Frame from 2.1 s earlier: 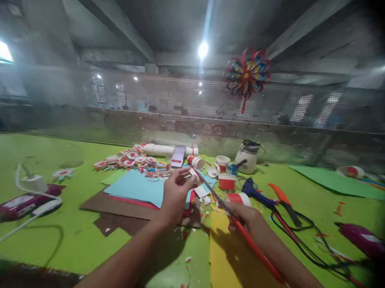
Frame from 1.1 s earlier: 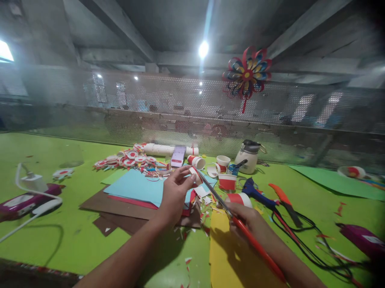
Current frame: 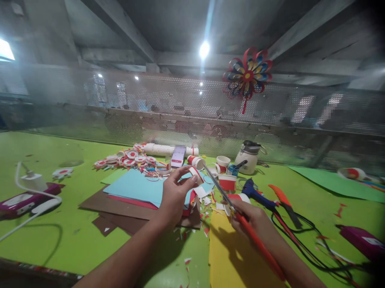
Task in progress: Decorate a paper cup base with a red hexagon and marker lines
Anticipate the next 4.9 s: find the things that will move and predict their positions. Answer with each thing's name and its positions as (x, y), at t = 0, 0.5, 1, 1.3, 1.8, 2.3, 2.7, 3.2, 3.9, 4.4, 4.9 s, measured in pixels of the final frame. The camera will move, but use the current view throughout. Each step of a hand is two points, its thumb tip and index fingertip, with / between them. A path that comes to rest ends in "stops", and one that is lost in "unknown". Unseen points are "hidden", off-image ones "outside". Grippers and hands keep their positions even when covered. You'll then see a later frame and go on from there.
left hand: (197, 175)/(192, 167) (198, 175)/(194, 167) (198, 175)/(193, 167) (198, 176)/(192, 167) (197, 176)/(193, 167) (199, 176)/(193, 166) (200, 177)/(194, 168) (200, 178)/(194, 167) (202, 181)/(196, 169) stops
right hand: (235, 221)/(224, 214) (234, 228)/(219, 217) (236, 229)/(216, 213) (234, 227)/(216, 215) (237, 230)/(216, 211) (234, 220)/(217, 208) (233, 222)/(217, 207) (230, 219)/(217, 206) (240, 221)/(222, 204) (240, 217)/(224, 207) (235, 205)/(229, 202)

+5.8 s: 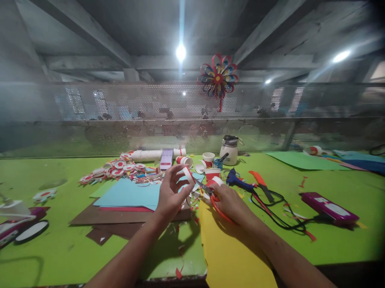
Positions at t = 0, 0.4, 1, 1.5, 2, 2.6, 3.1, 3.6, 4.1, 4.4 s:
red and white paper cup base: (188, 175) (190, 182) (184, 182) (174, 180) (174, 178) (174, 174) (167, 172) stops
scissors with red and yellow handles: (212, 198) (213, 197) (213, 194) (212, 196) (212, 193) (208, 184) (205, 193) (193, 194) (198, 196) (200, 196)
left hand: (194, 185)/(184, 168) (185, 178)/(189, 170) (178, 177)/(184, 175) (172, 174)/(176, 169) (171, 170)/(175, 170) (173, 170)/(177, 167) (162, 162)/(173, 165) (160, 163)/(172, 169) (174, 174)/(175, 167) (171, 177)/(175, 164)
right hand: (210, 198)/(211, 193) (210, 197)/(210, 190) (213, 194)/(213, 187) (213, 197)/(212, 188) (211, 199)/(207, 187) (207, 195)/(202, 188) (206, 194)/(212, 209) (195, 193)/(199, 210) (203, 200)/(205, 217) unknown

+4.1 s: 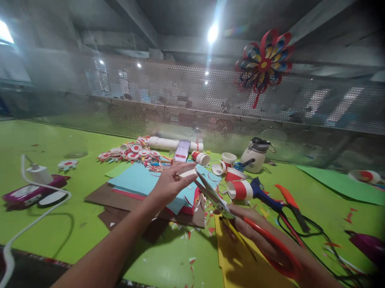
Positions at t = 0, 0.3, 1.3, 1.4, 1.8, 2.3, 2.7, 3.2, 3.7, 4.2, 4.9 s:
red and white paper cup base: (188, 173) (190, 172) (190, 167) (189, 166) (179, 159) (201, 189) (204, 195) (220, 238) (208, 199) (176, 179) (186, 212)
scissors with red and yellow handles: (232, 216) (234, 217) (241, 220) (241, 220) (236, 210) (231, 202) (230, 201) (227, 197) (235, 203) (235, 208) (235, 208)
yellow paper sheet: (247, 260) (247, 260) (247, 260) (247, 260) (247, 260) (247, 260) (247, 260) (247, 260) (247, 260) (236, 252) (236, 252)
left hand: (197, 176)/(198, 166) (195, 180)/(200, 163) (193, 175)/(191, 154) (193, 175)/(190, 154) (178, 160)/(179, 155) (207, 195)/(205, 183) (210, 199)/(210, 198) (223, 252)/(226, 239) (213, 207)/(211, 201) (178, 181)/(176, 176) (199, 209)/(190, 207)

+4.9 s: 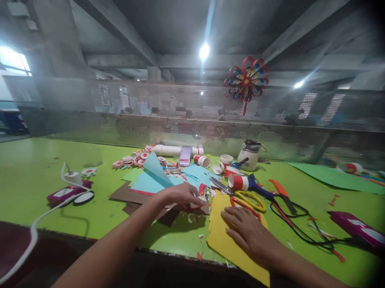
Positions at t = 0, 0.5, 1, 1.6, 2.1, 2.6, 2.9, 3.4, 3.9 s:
red and white paper cup base: (194, 200) (182, 187) (156, 181) (165, 180) (174, 157) (174, 177) (164, 179) (168, 158) (187, 182)
yellow paper sheet: (238, 234) (244, 240) (255, 206) (229, 202) (221, 200) (238, 147) (196, 186) (180, 196) (185, 203)
left hand: (204, 196)/(196, 197) (186, 178)/(186, 187) (158, 175)/(160, 179) (169, 175)/(167, 177) (181, 159)/(176, 152) (176, 178)/(175, 175) (167, 182)/(164, 176) (176, 158)/(169, 153) (191, 182)/(188, 182)
right hand: (227, 232)/(220, 217) (237, 278)/(222, 244) (263, 196)/(254, 195) (242, 191)/(237, 187) (238, 213)/(229, 195) (238, 164)/(233, 166) (185, 194)/(191, 194) (176, 207)/(177, 199) (189, 219)/(184, 206)

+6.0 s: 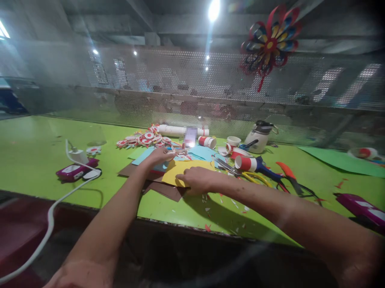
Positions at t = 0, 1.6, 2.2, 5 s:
red and white paper cup base: (170, 154) hidden hidden (191, 165)
yellow paper sheet: (185, 173) (193, 162) (197, 164) (222, 198)
stack of blue, red and brown sheets: (165, 170) (166, 162) (164, 163) (175, 187)
right hand: (187, 191)/(180, 181) (184, 174)/(183, 168) (185, 178)/(184, 172) (186, 137)/(189, 136)

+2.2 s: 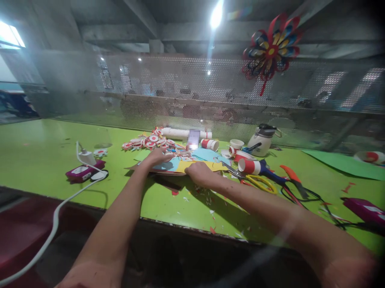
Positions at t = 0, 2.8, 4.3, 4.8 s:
red and white paper cup base: hidden (195, 168) hidden (202, 156)
yellow paper sheet: (200, 167) (226, 202) (226, 202) (209, 197)
stack of blue, red and brown sheets: (168, 166) (179, 190) stops
smartphone with lit screen: (194, 139) (189, 143) (181, 137) (181, 137)
left hand: (171, 157)/(169, 154) (201, 167)/(198, 167) unknown
right hand: (189, 181)/(188, 175) (189, 140)/(192, 140) (209, 164)/(208, 164) (204, 192)/(205, 189)

